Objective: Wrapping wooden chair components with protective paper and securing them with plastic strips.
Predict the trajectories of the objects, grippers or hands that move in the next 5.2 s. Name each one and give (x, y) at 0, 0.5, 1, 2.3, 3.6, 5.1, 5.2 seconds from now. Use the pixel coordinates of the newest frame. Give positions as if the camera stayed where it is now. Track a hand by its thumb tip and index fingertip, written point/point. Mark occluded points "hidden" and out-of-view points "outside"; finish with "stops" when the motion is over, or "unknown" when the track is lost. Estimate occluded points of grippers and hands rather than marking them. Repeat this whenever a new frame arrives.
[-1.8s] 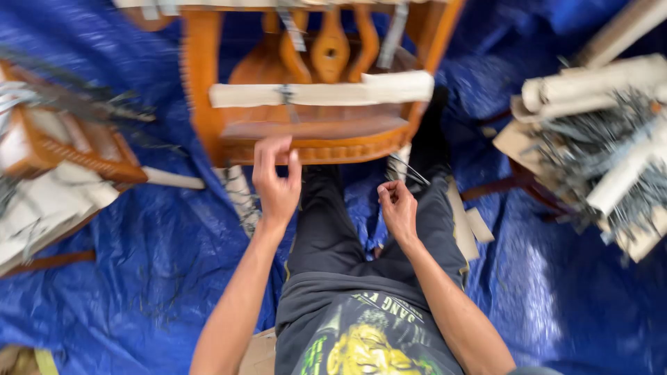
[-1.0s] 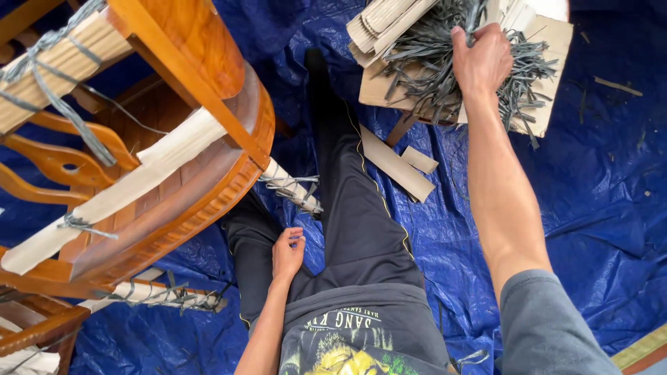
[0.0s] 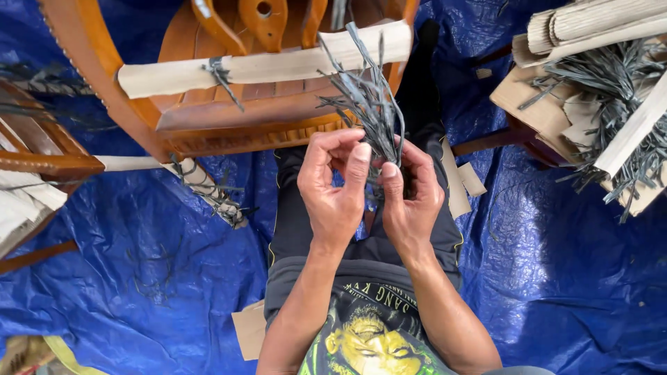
bundle of grey plastic strips: (377, 120) (361, 125) (359, 135) (361, 150) hidden hidden hidden
single grey plastic strip: hidden hidden hidden (302, 116) (306, 155) (242, 109) (234, 100)
left hand: (364, 146)/(358, 136) (386, 161)/(373, 143) (376, 154)/(367, 147) (286, 106)/(293, 106) (188, 99)/(185, 83) (204, 46)/(199, 49) (198, 46)/(196, 46)
right hand: (387, 164)/(397, 143) (371, 169)/(384, 148) (373, 169)/(378, 151) (381, 175)/(385, 159) (309, 155)/(300, 158) (246, 78)/(243, 83) (238, 82)/(233, 86)

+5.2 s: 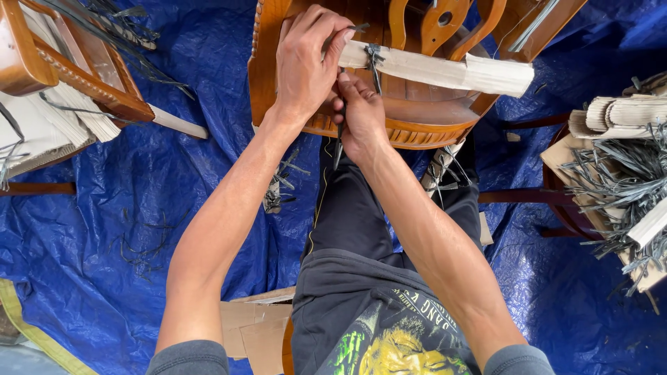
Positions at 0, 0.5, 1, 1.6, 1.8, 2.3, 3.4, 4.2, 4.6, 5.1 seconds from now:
single grey plastic strip: (343, 89) (344, 75) (349, 49) (345, 43) (344, 47) (342, 48) (337, 51) (331, 60) (345, 60) (350, 66)
left hand: (351, 30)/(346, 28) (350, 30)/(345, 31) (335, 67)/(338, 61) (335, 44)/(338, 32) (343, 35)/(338, 30) (340, 34)/(335, 34) (333, 69)/(335, 78) (331, 75)/(333, 78) (338, 91)/(333, 87) (337, 95)/(335, 93)
right hand: (343, 74)/(336, 76) (339, 87)/(327, 98) outside/(352, 7) (388, 23)/(375, 35) (351, 75)/(352, 61) (335, 66)/(336, 64) (338, 77)/(334, 90) (342, 72)/(331, 50) (347, 48)/(346, 34) (352, 24)/(346, 8)

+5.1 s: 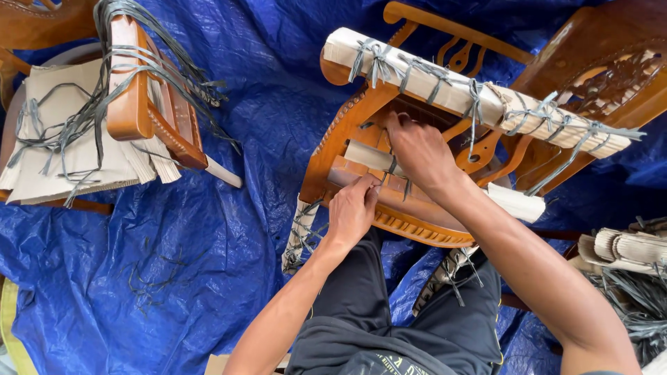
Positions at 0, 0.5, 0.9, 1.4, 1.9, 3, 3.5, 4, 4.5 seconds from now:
single grey plastic strip: (392, 167) (394, 166) (391, 161) (388, 165) (388, 168) (385, 153) (392, 157) (392, 152) (388, 156)
left hand: (376, 187)/(375, 185) (374, 194)/(372, 193) (376, 192)/(372, 192) (368, 199)/(367, 198) (371, 181)/(368, 180) (370, 154)/(374, 142) (386, 154)/(382, 138) (386, 153)/(382, 147) (376, 181)/(372, 180)
right hand: (400, 136)/(399, 124) (398, 142)/(403, 133) (402, 140)/(406, 134) (410, 140)/(407, 131) (396, 159)/(394, 150) (385, 153)/(396, 153) (396, 163)/(400, 153) (403, 154)/(406, 148) (404, 134)/(404, 126)

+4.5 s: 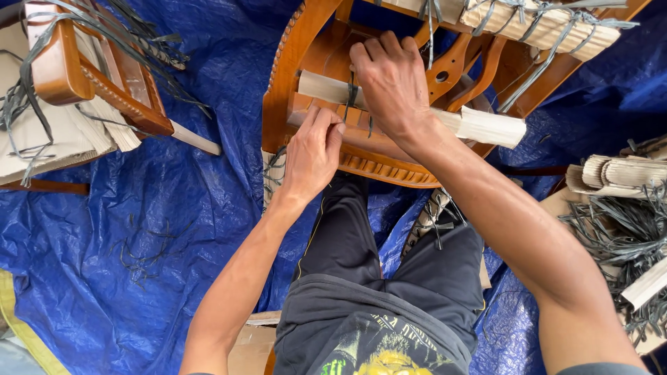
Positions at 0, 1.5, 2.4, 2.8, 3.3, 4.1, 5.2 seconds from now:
left hand: (341, 124)/(337, 125) (342, 102)/(346, 95) (345, 100)/(344, 97) (343, 99)/(341, 94) (342, 101)/(343, 97) (342, 98)/(341, 97) (309, 204)/(303, 193)
right hand: (367, 68)/(365, 59) (355, 105)/(359, 102) (354, 103)/(358, 100) (349, 103)/(352, 102) (352, 102)/(348, 102) (355, 105)/(350, 105) (445, 244)/(450, 239)

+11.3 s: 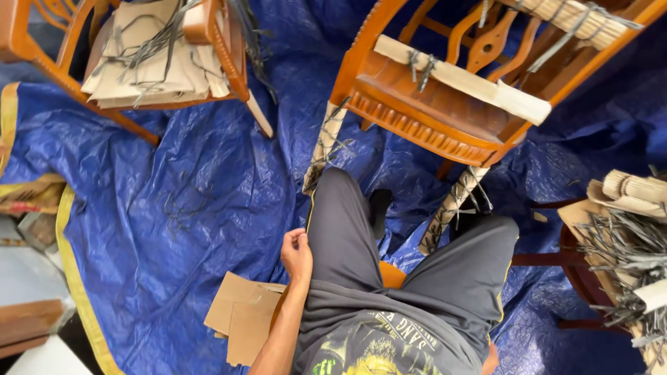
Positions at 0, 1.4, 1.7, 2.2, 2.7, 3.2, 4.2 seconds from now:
bundle of grey plastic strips: hidden outside outside (443, 165) (389, 160) (377, 164) (421, 163)
single grey plastic strip: hidden hidden hidden hidden (362, 170) (344, 161) (284, 177)
left hand: (301, 236)/(300, 232) (383, 232)/(384, 229) (380, 230)/(382, 226) (391, 194)/(392, 191) (378, 171)/(379, 164) (358, 160)/(364, 150) (283, 180)/(296, 173)

